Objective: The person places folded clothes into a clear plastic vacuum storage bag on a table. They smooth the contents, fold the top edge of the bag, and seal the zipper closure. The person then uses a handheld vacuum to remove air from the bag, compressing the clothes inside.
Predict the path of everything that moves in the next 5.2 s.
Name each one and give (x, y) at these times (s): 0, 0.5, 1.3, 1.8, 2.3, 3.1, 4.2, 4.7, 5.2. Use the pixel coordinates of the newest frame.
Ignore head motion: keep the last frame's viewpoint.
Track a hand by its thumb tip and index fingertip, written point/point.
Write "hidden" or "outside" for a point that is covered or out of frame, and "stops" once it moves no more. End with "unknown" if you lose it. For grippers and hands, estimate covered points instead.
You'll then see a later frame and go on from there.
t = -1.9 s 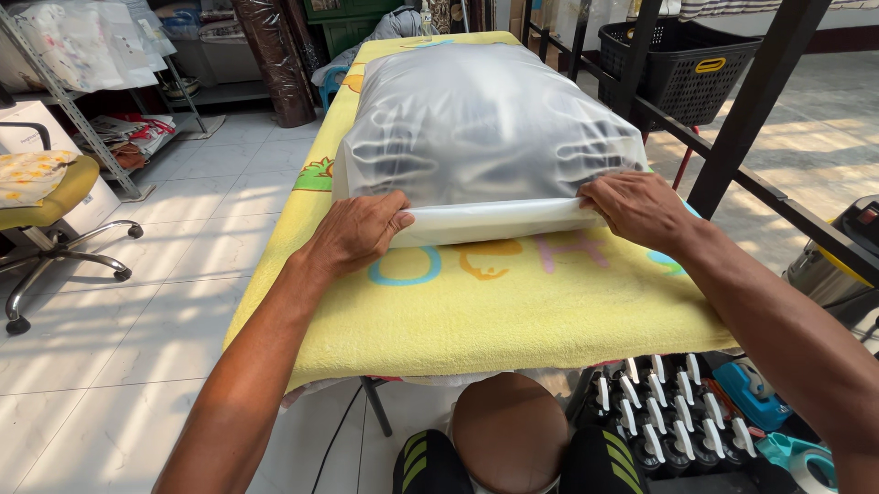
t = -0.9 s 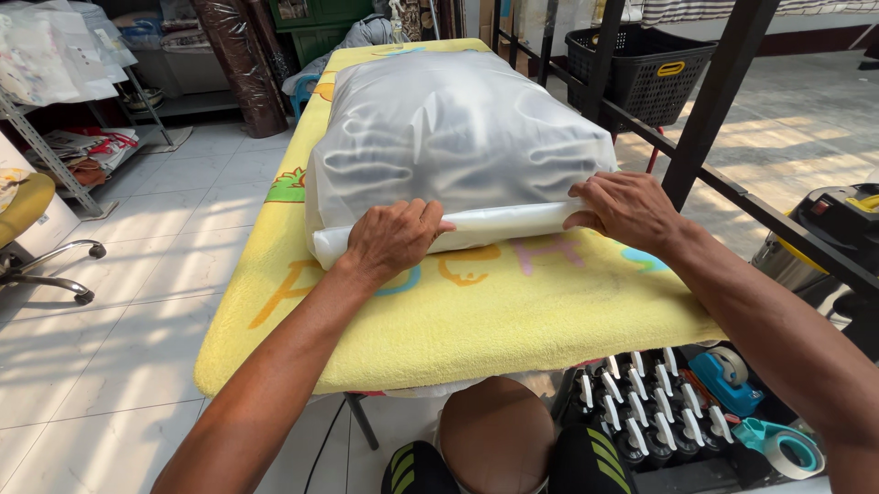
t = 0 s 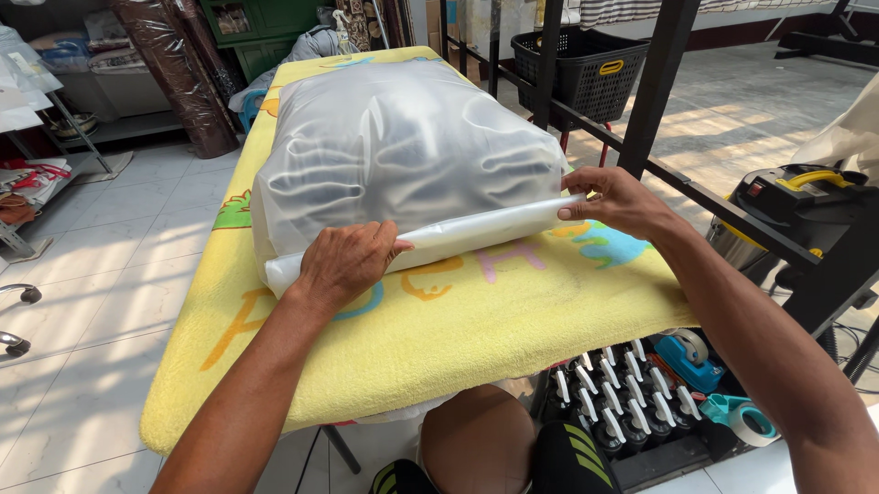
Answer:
left hand: (411, 246)/(376, 251) (394, 254)/(363, 249) (273, 274)/(274, 270) (278, 281)/(260, 264) (287, 260)/(289, 266) (291, 269)/(284, 264) (387, 255)/(370, 223) (445, 225)/(425, 225) (442, 225)/(424, 230)
right hand: (562, 217)/(555, 196) (558, 206)/(560, 207) (558, 208)/(562, 209) (560, 209)/(563, 211) (560, 200)/(559, 204) (558, 198)/(556, 206) (553, 197)/(560, 185) (558, 197)/(562, 189) (572, 194)/(572, 187)

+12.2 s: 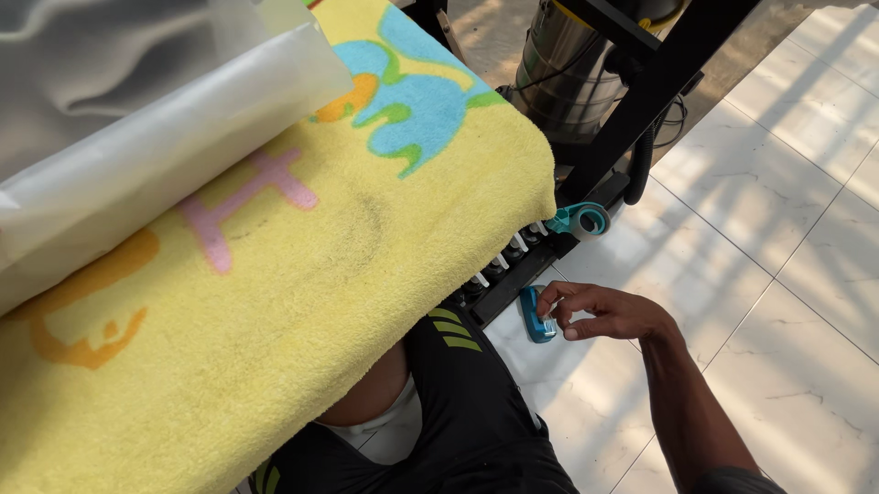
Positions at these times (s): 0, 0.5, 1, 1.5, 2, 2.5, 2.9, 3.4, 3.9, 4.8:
right hand: (564, 335)/(572, 334) (524, 418)/(556, 369) (249, 194)/(265, 136) (240, 117)/(243, 57) (275, 108)/(280, 56) (244, 162)/(230, 109) (208, 181)/(189, 132) (196, 176)/(184, 139) (166, 129)/(180, 86) (199, 64)/(260, 85)

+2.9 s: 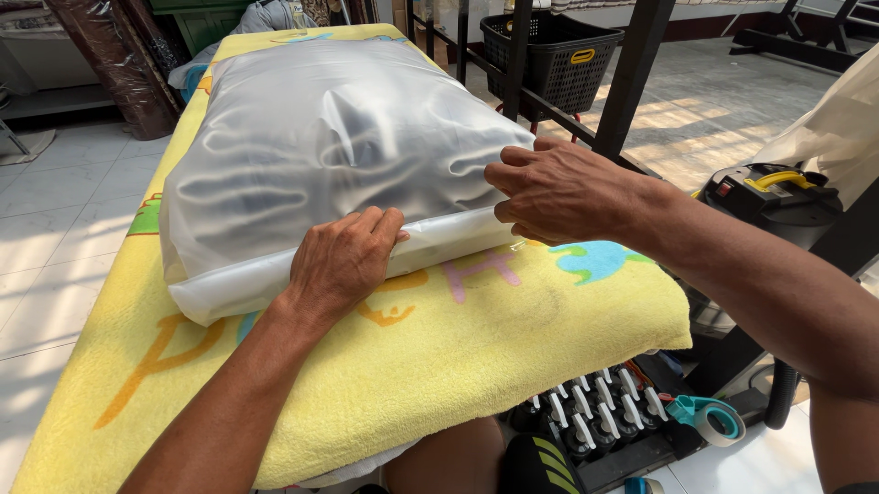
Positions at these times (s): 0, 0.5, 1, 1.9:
right hand: (516, 236)/(512, 217) (510, 233)/(507, 219) (504, 214)/(513, 200) (524, 195)/(544, 208)

